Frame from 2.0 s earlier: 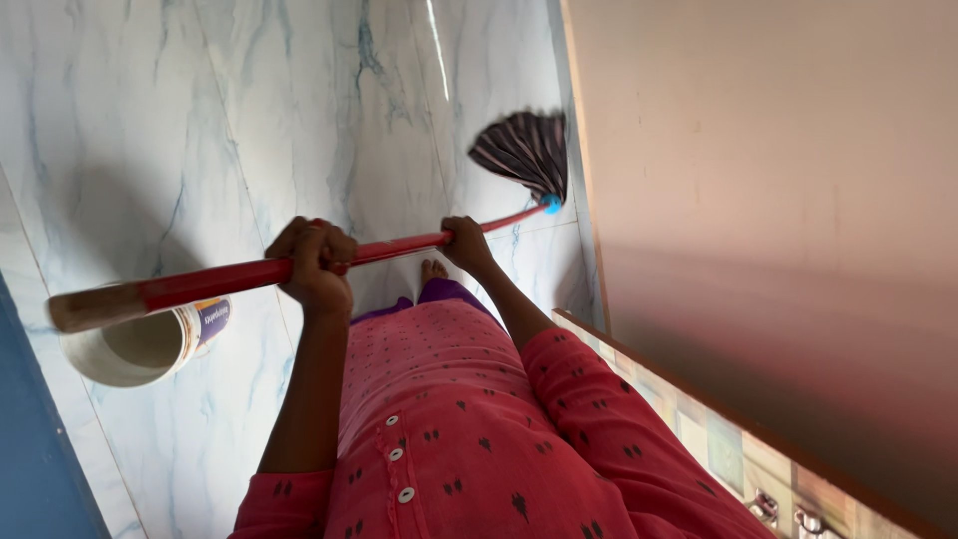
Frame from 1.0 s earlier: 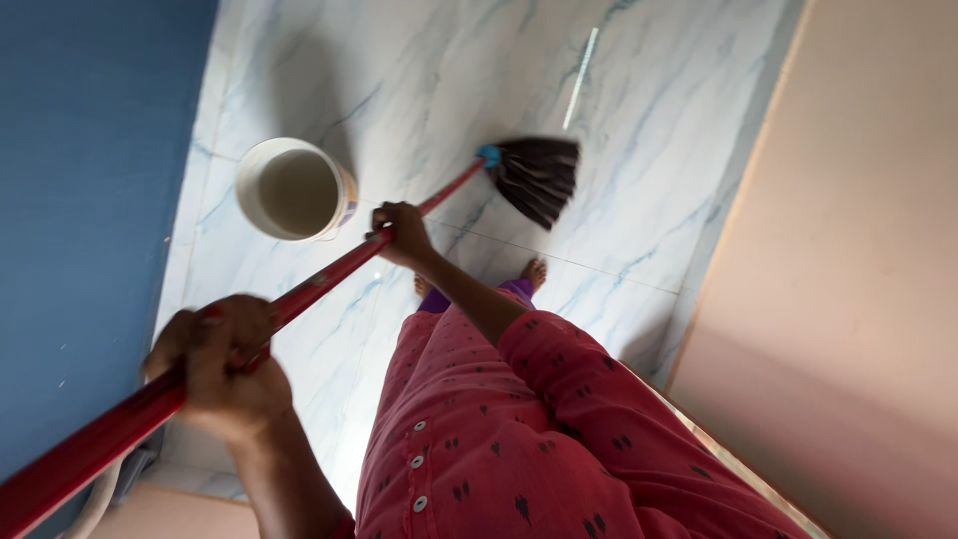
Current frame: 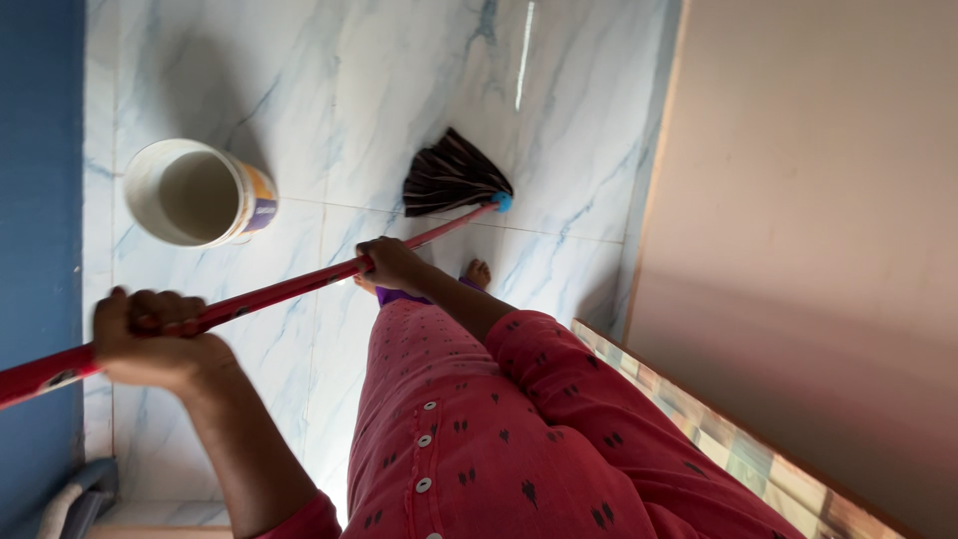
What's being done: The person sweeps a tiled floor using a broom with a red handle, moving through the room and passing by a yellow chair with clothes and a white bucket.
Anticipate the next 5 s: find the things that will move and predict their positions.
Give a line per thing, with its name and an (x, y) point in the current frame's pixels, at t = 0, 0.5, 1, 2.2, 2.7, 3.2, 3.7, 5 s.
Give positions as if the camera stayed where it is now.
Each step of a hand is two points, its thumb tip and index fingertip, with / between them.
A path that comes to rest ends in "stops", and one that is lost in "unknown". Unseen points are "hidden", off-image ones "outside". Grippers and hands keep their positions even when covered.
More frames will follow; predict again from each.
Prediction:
red-handled mop: (341, 271) (515, 257) (402, 268) (227, 264) (501, 212) (529, 197) (471, 239) outside
left hand: (113, 301)/(134, 332) (456, 224)/(445, 245) (313, 264)/(294, 286) outside (432, 138)/(417, 154) (520, 73)/(491, 82) (521, 152)/(495, 140) outside
right hand: (363, 273)/(366, 266) (516, 262)/(527, 257) (428, 264)/(431, 260) (265, 274)/(258, 263) (500, 224)/(506, 223) (508, 209)/(517, 211) (459, 257)/(461, 260) outside

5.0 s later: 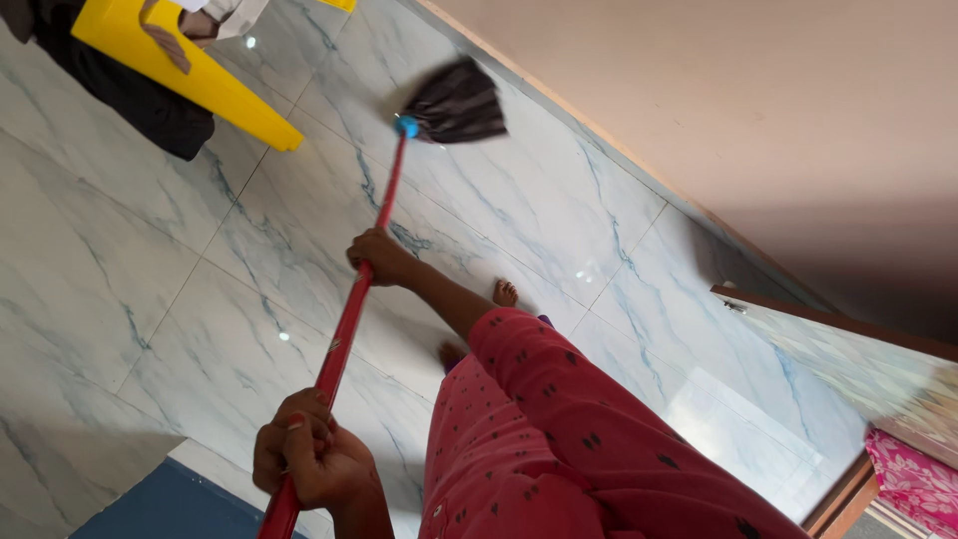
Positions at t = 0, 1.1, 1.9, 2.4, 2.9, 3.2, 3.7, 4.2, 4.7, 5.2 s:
red-handled mop: (359, 292) (475, 261) (338, 204) (154, 263) (252, 248) (399, 263) (502, 350) (450, 328) (256, 250) (83, 276)
left hand: (286, 413)/(306, 445) (400, 202)/(382, 218) (171, 220)/(178, 238) outside (17, 322)/(45, 349) (251, 268)/(246, 296) (447, 328)/(424, 343) (411, 308)/(387, 323) outside/(65, 296) outside
right hand: (362, 280)/(363, 270) (484, 270)/(499, 265) (367, 194)/(385, 204) (203, 270)/(209, 256) (289, 252)/(296, 238) (418, 263)/(430, 256) (505, 343)/(521, 342) (470, 318)/(480, 328) (293, 232)/(324, 242) (138, 282)/(163, 264)

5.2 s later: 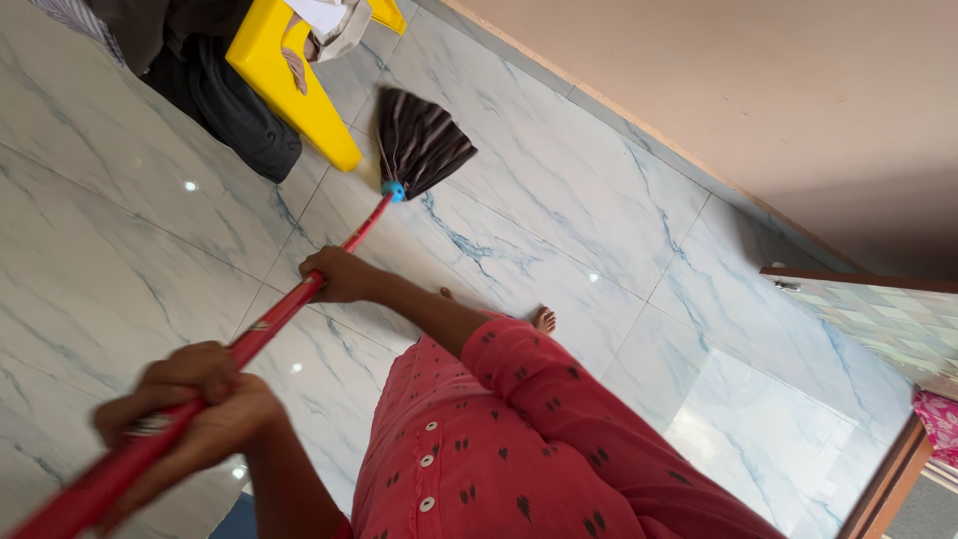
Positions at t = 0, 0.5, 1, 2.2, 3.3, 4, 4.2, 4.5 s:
red-handled mop: (299, 295) (411, 288) (639, 309) (388, 325) (508, 362) (622, 412) (588, 403) (491, 392)
left hand: (129, 497)/(166, 396) (189, 388)/(221, 321) (608, 276)/(608, 270) (240, 439)/(285, 452) (404, 370)/(409, 390) (626, 419)/(598, 438) (587, 423)/(557, 444) (455, 481)/(420, 507)
right hand: (303, 304)/(321, 285) (412, 298)/(423, 288) (606, 314)/(623, 317) (372, 307)/(394, 299) (503, 356)/(517, 351) (600, 382)/(609, 390) (574, 365)/(582, 381) (484, 338)/(494, 346)

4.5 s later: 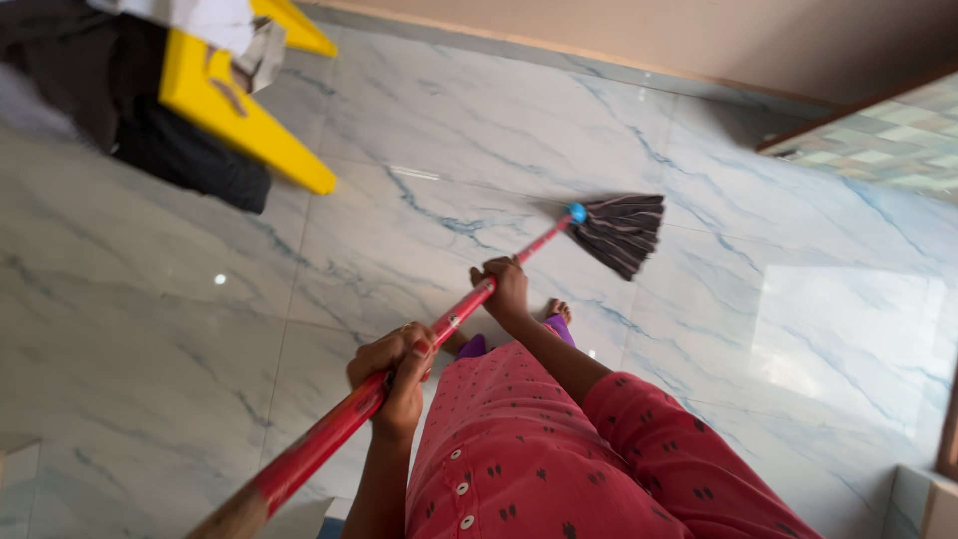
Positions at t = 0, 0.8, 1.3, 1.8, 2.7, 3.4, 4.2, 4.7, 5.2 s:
red-handled mop: (473, 299) (278, 375) (464, 335) (604, 344) (362, 388) (231, 481) (538, 395) (560, 438) (431, 450)
left hand: (420, 342)/(398, 377) (144, 461)/(151, 504) (363, 366)/(357, 396) (572, 333)/(552, 356) (254, 479)/(260, 487) outside (472, 407)/(467, 437) (526, 441)/(507, 470) (346, 527)/outside
right hand: (472, 275)/(485, 280) (310, 367)/(315, 353) (473, 331)/(483, 324) (598, 341)/(610, 337) (385, 361)/(395, 352) (283, 454)/(286, 444) (544, 379)/(552, 372) (558, 421)/(568, 416) (452, 413)/(455, 402)

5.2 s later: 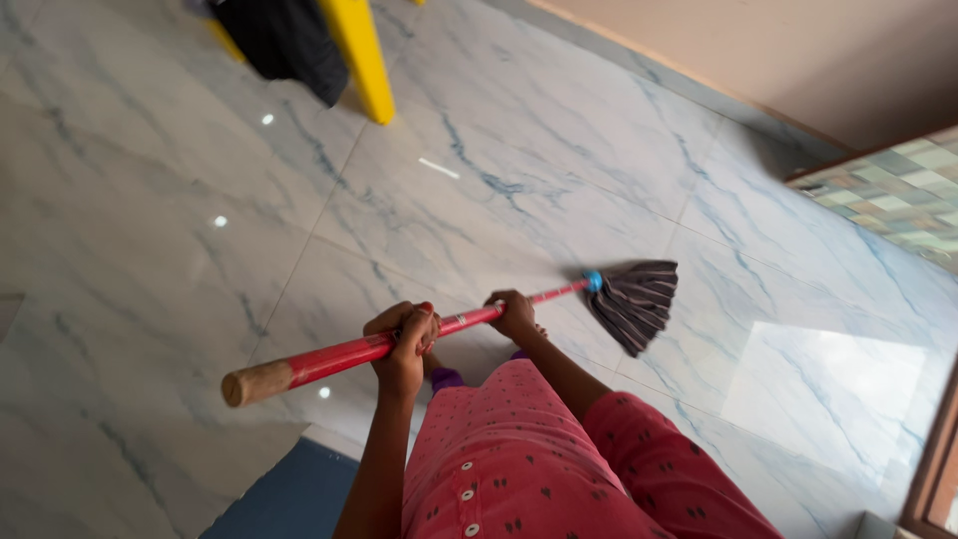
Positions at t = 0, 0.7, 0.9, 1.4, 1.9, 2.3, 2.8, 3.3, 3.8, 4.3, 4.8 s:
red-handled mop: (477, 316) (199, 439) (211, 483) (362, 422) (529, 391) (457, 396) (217, 436) outside outside (75, 315) (108, 250)
left hand: (424, 311)/(413, 342) outside outside (185, 526)/outside (465, 389)/(462, 417) (397, 411)/(377, 448) outside outside outside outside outside
right hand: (482, 319)/(487, 308) (245, 414)/(235, 406) (264, 450)/(250, 448) (389, 409)/(388, 401) (533, 378)/(542, 376) (471, 386)/(482, 377) (271, 391)/(277, 384) outside/(197, 531) (175, 496)/(174, 501) (150, 304)/(146, 299) (199, 253)/(201, 246)

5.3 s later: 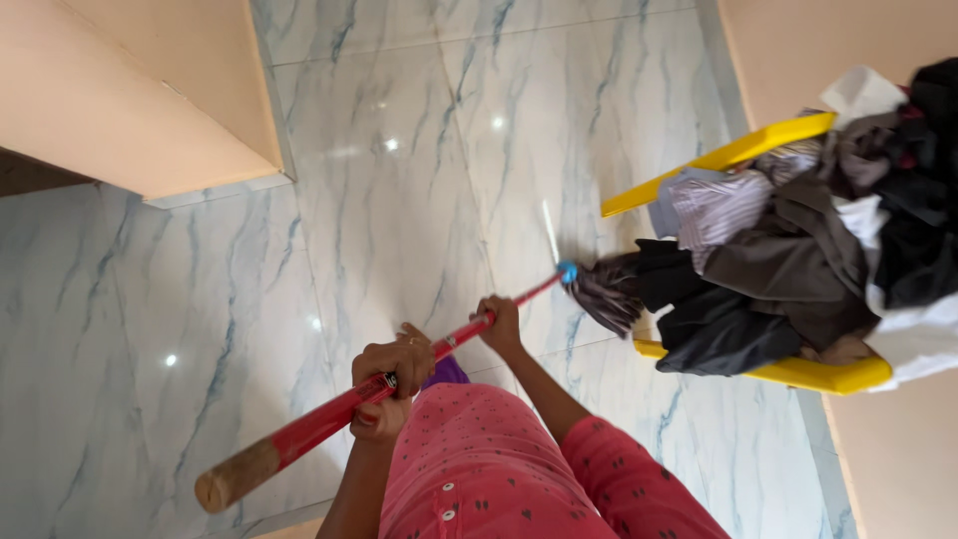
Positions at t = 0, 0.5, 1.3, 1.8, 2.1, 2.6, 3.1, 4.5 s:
red-handled mop: (467, 331) (294, 292) (322, 164) (529, 80) (534, 62) (397, 30) (304, 165) (546, 49)
left hand: (349, 415)/(389, 394) (143, 419)/(207, 420) (106, 185)/(165, 216) (458, 6)/(468, 28) outside outside/(364, 20) (239, 229)/(275, 227) outside
right hand: (471, 315)/(481, 318) (310, 301)/(316, 290) (342, 195)/(339, 194) (526, 124)/(536, 122) (537, 100)/(554, 106) (400, 77)/(411, 72) (310, 204)/(311, 193) (541, 87)/(562, 90)

